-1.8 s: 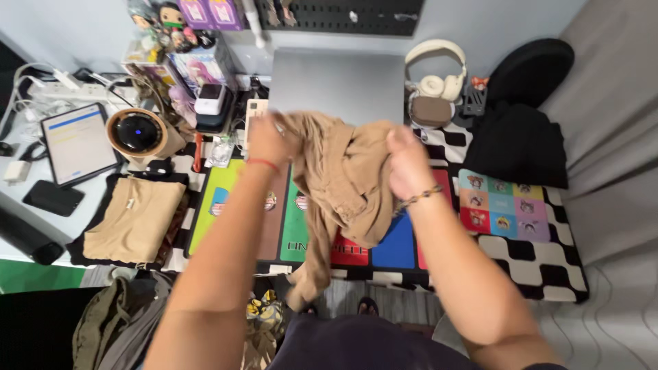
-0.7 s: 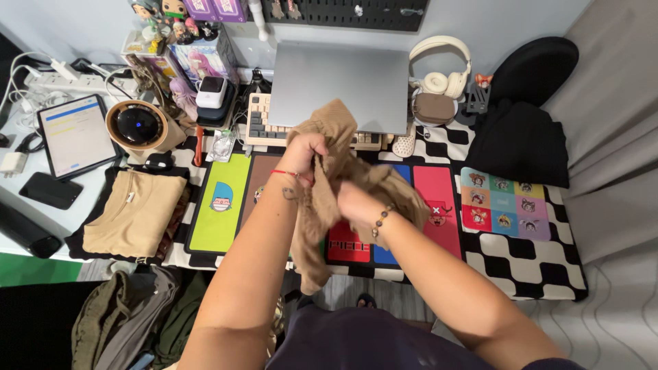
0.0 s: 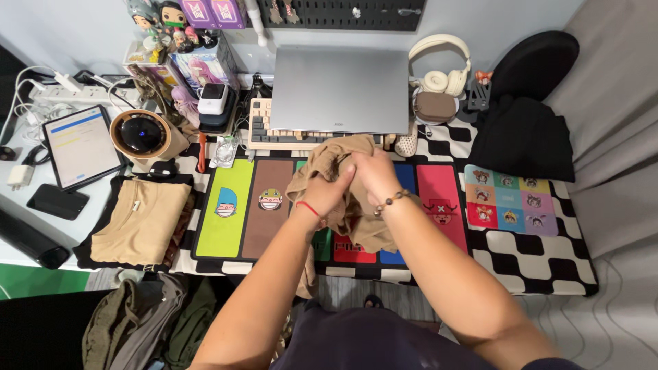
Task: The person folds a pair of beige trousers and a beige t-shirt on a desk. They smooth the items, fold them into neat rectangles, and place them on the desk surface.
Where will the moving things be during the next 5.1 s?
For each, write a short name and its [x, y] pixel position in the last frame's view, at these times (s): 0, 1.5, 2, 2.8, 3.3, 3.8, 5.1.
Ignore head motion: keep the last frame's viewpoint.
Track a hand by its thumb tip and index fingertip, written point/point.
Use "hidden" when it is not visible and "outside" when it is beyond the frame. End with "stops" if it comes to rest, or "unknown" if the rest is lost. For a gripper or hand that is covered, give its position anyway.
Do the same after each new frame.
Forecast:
beige trousers: [347, 200] [360, 212] [358, 210] [337, 213] [355, 224] [400, 166] [412, 216]
left hand: [353, 167]/[340, 160] [353, 171]/[343, 157] [313, 159]/[321, 150] [323, 113]/[336, 116] [386, 136]/[393, 133] [378, 128]/[364, 90] [411, 205]/[416, 188]
right hand: [354, 151]/[350, 150] [376, 138]/[372, 139] [385, 176]/[383, 167] [378, 145]/[376, 145] [344, 177]/[336, 164] [390, 79]/[381, 63] [359, 164]/[345, 157]

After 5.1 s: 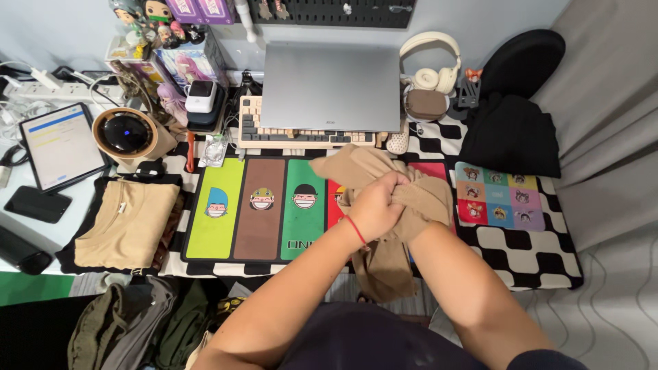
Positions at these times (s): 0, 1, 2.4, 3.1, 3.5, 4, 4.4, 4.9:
beige trousers: [401, 211] [368, 201] [352, 217] [370, 211] [405, 183] [380, 179] [377, 180] [365, 186]
left hand: [400, 200]/[404, 183] [339, 148]/[341, 145] [315, 207]/[311, 201] [342, 201]/[342, 195] [383, 185]/[370, 174] [294, 126]/[293, 108] [306, 148]/[301, 117] [376, 102]/[373, 83]
right hand: [348, 160]/[334, 153] [365, 143]/[346, 136] [374, 212]/[384, 199] [393, 147]/[391, 148] [450, 76]/[437, 61] [474, 111]/[468, 101] [467, 113]/[475, 93] [393, 200]/[391, 146]

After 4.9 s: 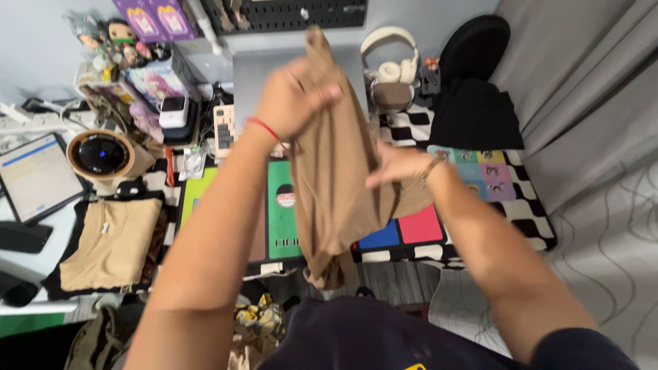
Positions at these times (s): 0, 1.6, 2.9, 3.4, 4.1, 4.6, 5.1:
beige trousers: [337, 175] [315, 196] [323, 228] [338, 227] [343, 225] [344, 211] [341, 217]
left hand: [335, 93]/[330, 76] [199, 190]/[193, 189] [241, 227]/[230, 219] [307, 192]/[312, 173] [273, 204]/[263, 189] [300, 190]/[288, 181] [303, 227]/[293, 189]
right hand: [367, 187]/[360, 138] [408, 218]/[408, 189] [448, 220]/[471, 211] [487, 210]/[486, 209] [454, 156]/[457, 157] [439, 190]/[431, 191] [399, 197]/[399, 195]

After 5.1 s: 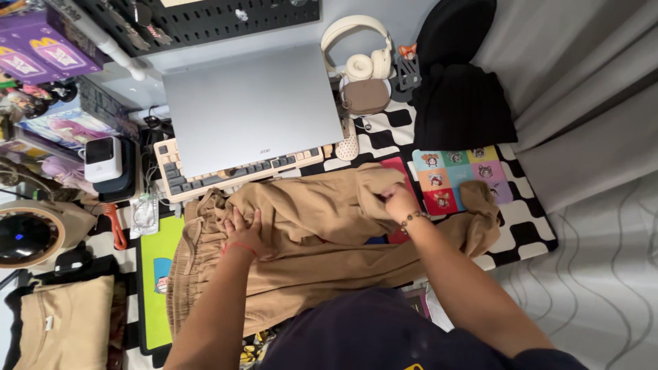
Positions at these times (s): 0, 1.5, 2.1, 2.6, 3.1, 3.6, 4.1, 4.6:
beige trousers: [319, 231] [302, 231] [305, 233] [300, 240] [309, 232] [316, 219] [318, 225] [323, 222]
left hand: [276, 254]/[258, 209] [250, 222]/[251, 213] [202, 218]/[201, 216] [93, 255]/[101, 236] [173, 238]/[153, 229] [290, 249]/[291, 245] [309, 254]/[295, 258] [295, 257]/[292, 231]
right hand: [381, 195]/[380, 192] [504, 147]/[496, 152] [505, 153]/[499, 149] [549, 132]/[548, 135] [488, 167]/[489, 168] [461, 179]/[474, 176] [482, 166]/[485, 161] [465, 158]/[472, 154]

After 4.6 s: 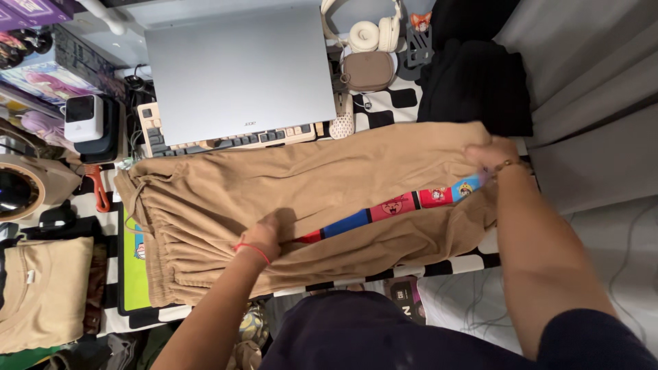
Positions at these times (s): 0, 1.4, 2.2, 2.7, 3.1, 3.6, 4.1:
beige trousers: [308, 206] [316, 212] [305, 222] [314, 222] [293, 230] [287, 227] [295, 232]
left hand: [276, 241]/[275, 213] [271, 212]/[270, 211] [264, 227]/[261, 211] [188, 260]/[175, 273] [119, 304]/[93, 302] [186, 188]/[189, 177] [214, 182]/[210, 176]
right hand: [467, 147]/[476, 142] [475, 140]/[482, 146] [484, 99]/[491, 106] [475, 141]/[488, 139] [483, 145]/[495, 145] [488, 148]/[495, 153] [478, 169]/[484, 177]

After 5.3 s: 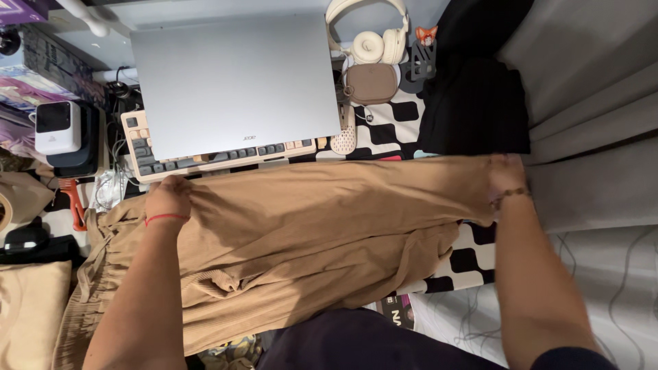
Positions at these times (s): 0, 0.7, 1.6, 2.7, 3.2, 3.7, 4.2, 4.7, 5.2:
beige trousers: [288, 242] [284, 241] [277, 237] [285, 253] [293, 240] [296, 245] [284, 259] [277, 261] [278, 269]
left hand: [182, 192]/[184, 183] [237, 229]/[242, 224] [305, 259]/[303, 255] [201, 268]/[191, 263] [165, 327]/[189, 327] [149, 327]/[155, 342] [129, 353]/outside [110, 353]/outside outside
right hand: [496, 155]/[496, 156] [477, 175]/[480, 179] [493, 183]/[496, 181] [431, 231]/[443, 229] [487, 264]/[484, 261] [461, 226]/[474, 224] [513, 264]/[526, 272] [497, 286]/[493, 287] [523, 272]/[511, 267]

